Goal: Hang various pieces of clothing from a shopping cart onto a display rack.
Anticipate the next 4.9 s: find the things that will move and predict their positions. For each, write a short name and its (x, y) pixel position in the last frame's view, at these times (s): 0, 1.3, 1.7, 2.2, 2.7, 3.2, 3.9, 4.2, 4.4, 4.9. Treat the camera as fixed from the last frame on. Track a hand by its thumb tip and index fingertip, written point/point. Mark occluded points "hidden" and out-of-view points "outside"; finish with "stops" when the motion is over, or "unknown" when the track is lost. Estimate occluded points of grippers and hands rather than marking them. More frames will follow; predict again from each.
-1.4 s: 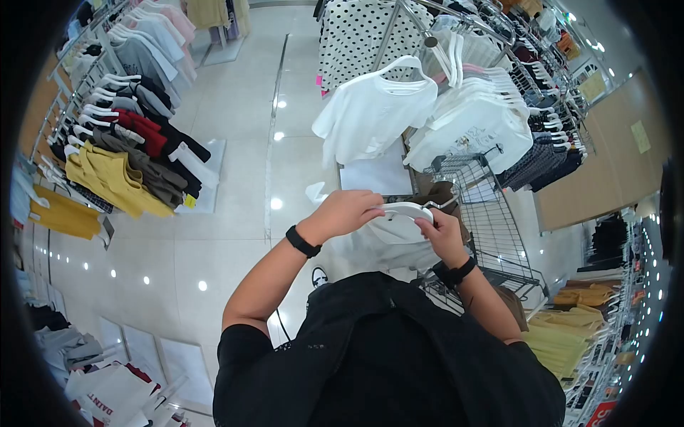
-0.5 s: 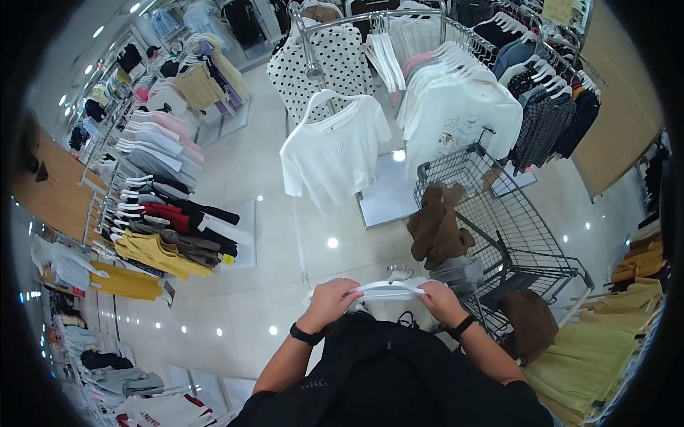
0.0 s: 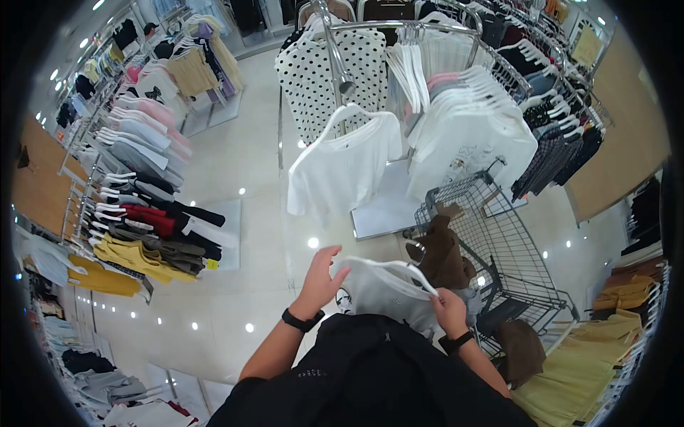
white T-shirt on hanger: (387, 290) (405, 115) (366, 118) (366, 112) (366, 112) (366, 112) (366, 112) (366, 112) (366, 112) hidden
white plastic hanger: hidden (420, 83) (420, 83) (420, 83) (430, 65) (480, 86) (499, 243) (486, 284) (481, 297) (476, 299)
left hand: (346, 265)/(342, 248) (312, 125)/(314, 126) (319, 147)/(324, 140) (280, 197)/(272, 194) (310, 264)/(310, 267) (296, 253)/(296, 255) (314, 281)/(316, 283) (344, 281)/(344, 283) (381, 277)/(381, 275) (455, 265)/(445, 265)
right hand: (431, 296)/(431, 293) (429, 113)/(431, 107) (387, 120)/(386, 117) (430, 82)/(429, 83) (442, 78)/(441, 82) (458, 126)/(462, 125) (491, 270)/(496, 268) (479, 300)/(483, 300) (472, 314)/(479, 309) (468, 311)/(474, 306)

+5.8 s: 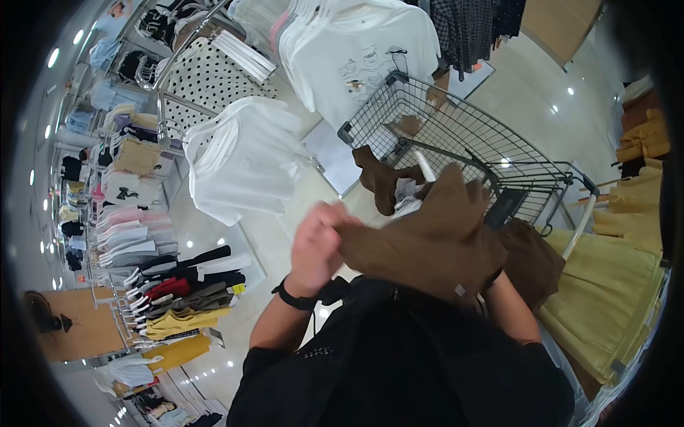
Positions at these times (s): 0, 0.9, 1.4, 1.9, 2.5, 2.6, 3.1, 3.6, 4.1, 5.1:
white plastic hanger: (425, 168) (393, 289) (333, 320) (339, 329) (385, 261) (377, 264) (462, 186) (451, 177) (333, 302) (219, 323)
brown T-shirt: (427, 246) (355, 202) (332, 223) (347, 237) (305, 292) (305, 296) (308, 294) (266, 334) (244, 315) (290, 319)
left hand: (326, 229)/(333, 237) (370, 291)/(369, 270) (311, 290)/(297, 281) (294, 307)/(290, 287) (237, 335)/(246, 325) (237, 342)/(247, 328) (225, 365)/(226, 350) (199, 393)/(184, 369) (173, 347)/(185, 344) (218, 337)/(233, 346)
right hand: (453, 252)/(454, 228) (343, 232)/(329, 202) (305, 264)/(294, 228) (329, 261)/(310, 247) (378, 277)/(379, 265) (376, 288)/(375, 275) (454, 213)/(461, 193) (447, 205)/(453, 191) (356, 306)/(358, 304) (234, 347)/(234, 337)

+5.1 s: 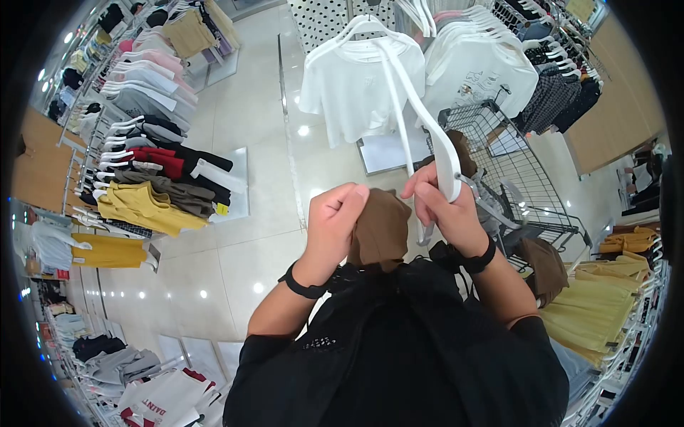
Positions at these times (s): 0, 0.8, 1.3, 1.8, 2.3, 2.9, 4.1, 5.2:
white plastic hanger: (436, 149) (463, 126) (464, 141) (467, 127) (472, 138) (483, 154) (440, 199) (369, 188)
brown T-shirt: (378, 230) (464, 188) (455, 168) (449, 181) (467, 187) (440, 176) (429, 210) (356, 216)
left hand: (360, 184)/(363, 211) (452, 178)/(450, 178) (454, 131)/(453, 140) (444, 161)/(434, 139) (446, 169)/(443, 159) (414, 145)/(417, 155) (392, 189)/(391, 195) (339, 194)/(336, 189)
right hand: (413, 196)/(410, 186) (466, 153)/(461, 149) (458, 190)/(461, 177) (470, 154)/(472, 151) (480, 158)/(475, 148) (483, 164)/(482, 162) (458, 189)/(459, 193) (401, 198)/(404, 196)

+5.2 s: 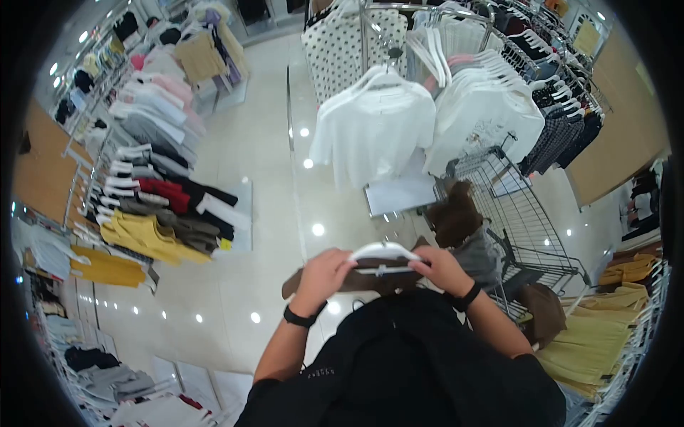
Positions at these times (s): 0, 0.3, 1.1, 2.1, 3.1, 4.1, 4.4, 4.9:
white T-shirt on hanger: hidden hidden (409, 74) (361, 78) (367, 99) (390, 102) stops
white T-shirt on hanger: (374, 133) (374, 133) (374, 133) (383, 109) (376, 127) stops
white plastic hanger: (383, 253) (417, 214) (491, 91) (381, 42) (375, 73) (382, 62) stops
brown T-shirt: (369, 280) (403, 241) (491, 121) (378, 52) (350, 89) (392, 83) stops
left hand: (354, 260)/(351, 254) (385, 221)/(389, 209) (332, 277)/(330, 279) (352, 110)/(356, 90) (340, 100)/(342, 94) (327, 232)/(318, 230) (341, 236)/(334, 235) (351, 211)/(348, 214)
right hand: (412, 262)/(416, 260) (441, 225)/(444, 228) (505, 112)/(511, 117) (412, 52)/(415, 47) (411, 90)/(409, 86) (435, 55)/(445, 43) (447, 56)/(453, 46) (427, 62)/(427, 57)

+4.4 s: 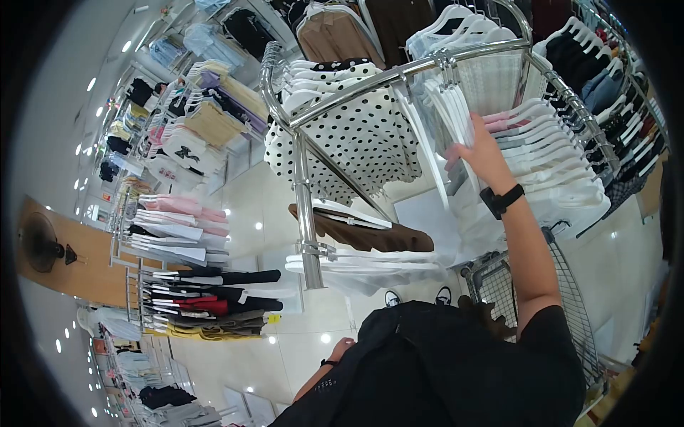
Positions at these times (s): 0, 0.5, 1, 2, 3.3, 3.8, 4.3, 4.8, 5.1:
white plastic hanger: (422, 144) (419, 141) (454, 159) (504, 393) (507, 388) (477, 418) outside outside outside
brown T-shirt: (483, 315) (483, 315) (483, 315) (483, 315) (480, 342) (392, 415) (354, 394) (355, 405) (377, 404)
left hand: (357, 344)/(354, 340) (361, 332)/(360, 331) (355, 347)/(356, 346) (374, 359)/(376, 358) (476, 359)/(473, 359) outside outside outside/(336, 425) (341, 419)/(345, 417)
right hand: (459, 144)/(469, 112) (422, 176)/(424, 159) (473, 212)/(470, 200) (506, 398)/(498, 395) (503, 391)/(494, 389) (481, 407)/(473, 391) (379, 424)/(371, 411) outside outside

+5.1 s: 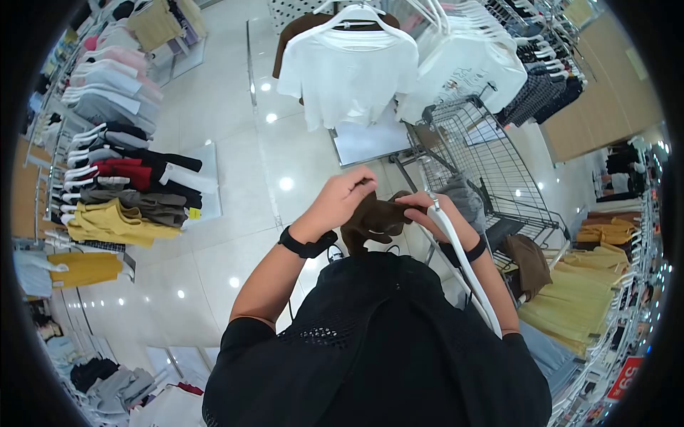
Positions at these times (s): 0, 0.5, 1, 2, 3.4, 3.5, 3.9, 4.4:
white plastic hanger: (451, 240) (482, 242) (502, 222) (471, 196) (500, 171) (503, 172) (517, 154) (436, 233)
brown T-shirt: (374, 219) (403, 205) (489, 183) (413, 241) (414, 248) (416, 249) (442, 242) (415, 242)
left hand: (371, 182)/(373, 182) (402, 152)/(406, 151) (519, 121)/(509, 115) (458, 220)/(464, 213) (400, 211)/(410, 209) (400, 213)/(410, 212) (433, 226)/(437, 211) (350, 252)/(338, 250)
right hand: (409, 211)/(402, 199) (448, 218)/(446, 214) (474, 203)/(468, 182) (435, 195)/(421, 196) (494, 183)/(492, 177) (503, 181)/(501, 176) (539, 163)/(518, 168) (493, 207)/(471, 215)

